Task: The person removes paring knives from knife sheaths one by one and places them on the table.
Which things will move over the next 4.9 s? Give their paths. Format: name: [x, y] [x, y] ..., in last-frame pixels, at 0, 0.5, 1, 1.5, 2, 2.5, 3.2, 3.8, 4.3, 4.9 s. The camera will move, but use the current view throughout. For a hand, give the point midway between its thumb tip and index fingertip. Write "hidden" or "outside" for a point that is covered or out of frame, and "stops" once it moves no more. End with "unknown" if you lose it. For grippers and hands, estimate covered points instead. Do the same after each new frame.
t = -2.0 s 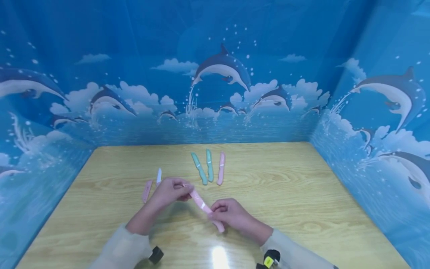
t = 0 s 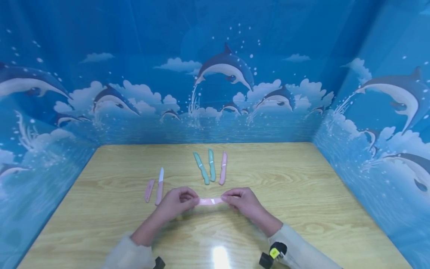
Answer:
left hand: [198, 200] [204, 203] [203, 209] [202, 206] [200, 204] [200, 206] [201, 206] stops

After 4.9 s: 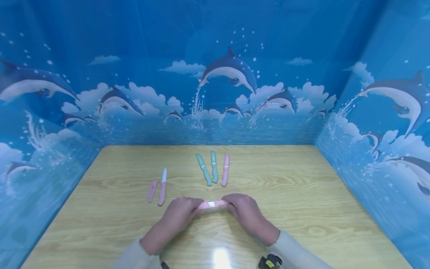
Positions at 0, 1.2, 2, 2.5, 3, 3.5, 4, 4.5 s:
pink paring knife: [218, 203] [219, 202] [222, 202] [223, 200] [223, 200] [223, 200] [226, 198] [227, 198]
pink knife sheath: [203, 205] [202, 205] [200, 206] [200, 205] [198, 205] [198, 206] [195, 204] [193, 205]
left hand: [202, 210] [201, 209] [199, 208] [199, 208] [198, 207] [197, 208] [193, 207] [192, 207]
right hand: [222, 204] [223, 203] [227, 201] [228, 200] [229, 200] [230, 200] [232, 199] [233, 199]

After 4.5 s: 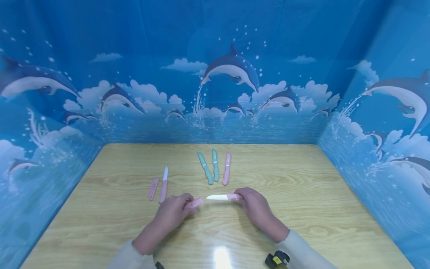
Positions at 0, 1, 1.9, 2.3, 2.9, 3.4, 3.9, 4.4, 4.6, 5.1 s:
pink paring knife: [228, 197] [227, 199] [228, 196] [229, 195] [230, 196] [232, 197] [231, 197] [223, 195] [219, 193] [204, 189]
pink knife sheath: [194, 203] [190, 198] [192, 199] [192, 201] [193, 203] [194, 204] [194, 204] [194, 202] [194, 202] [190, 193]
left hand: [193, 206] [190, 195] [193, 195] [193, 197] [195, 199] [196, 199] [195, 198] [195, 197] [193, 196] [188, 189]
right hand: [234, 198] [234, 199] [234, 198] [234, 199] [232, 204] [230, 203] [228, 204] [222, 203] [217, 200] [204, 196]

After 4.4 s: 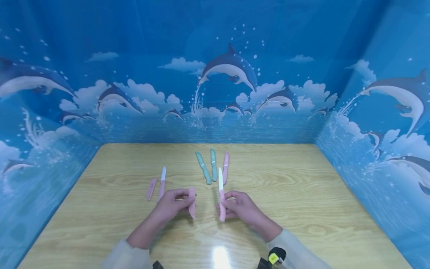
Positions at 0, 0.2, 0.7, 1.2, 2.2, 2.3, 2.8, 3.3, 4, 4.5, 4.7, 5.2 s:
pink paring knife: [222, 195] [217, 193] [205, 190] [195, 186] [182, 185] [182, 184] [179, 187] [179, 186] [179, 190] stops
pink knife sheath: [192, 203] [192, 202] [189, 194] [181, 188] [173, 189] [172, 189] [171, 190] stops
left hand: [193, 197] [192, 196] [186, 189] [178, 181] [169, 179] [169, 180] [169, 183] [170, 186] [171, 185] [177, 176] [182, 172] [189, 166]
right hand: [220, 203] [215, 200] [202, 196] [192, 191] [181, 189] [181, 189] [180, 190] [180, 189] [183, 187] [187, 186] [192, 182] [198, 176]

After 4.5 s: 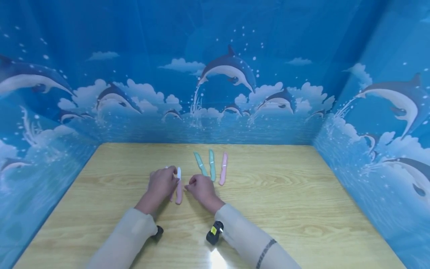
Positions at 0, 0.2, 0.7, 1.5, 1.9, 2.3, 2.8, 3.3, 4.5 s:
green paring knife: [203, 170] [203, 170] [203, 170] [203, 169] [202, 169] [202, 171] [202, 172] [203, 174] [222, 194]
green knife sheath: [198, 158] [198, 158] [198, 158] [199, 159] [201, 163] [200, 166] [199, 169] [196, 169] [207, 195]
left hand: [176, 176] [181, 172] [187, 166] [196, 163] [200, 166] [200, 166] [197, 165] [192, 173] [209, 196]
right hand: [186, 186] [191, 182] [197, 176] [203, 172] [202, 175] [202, 176] [202, 177] [202, 173] [222, 196]

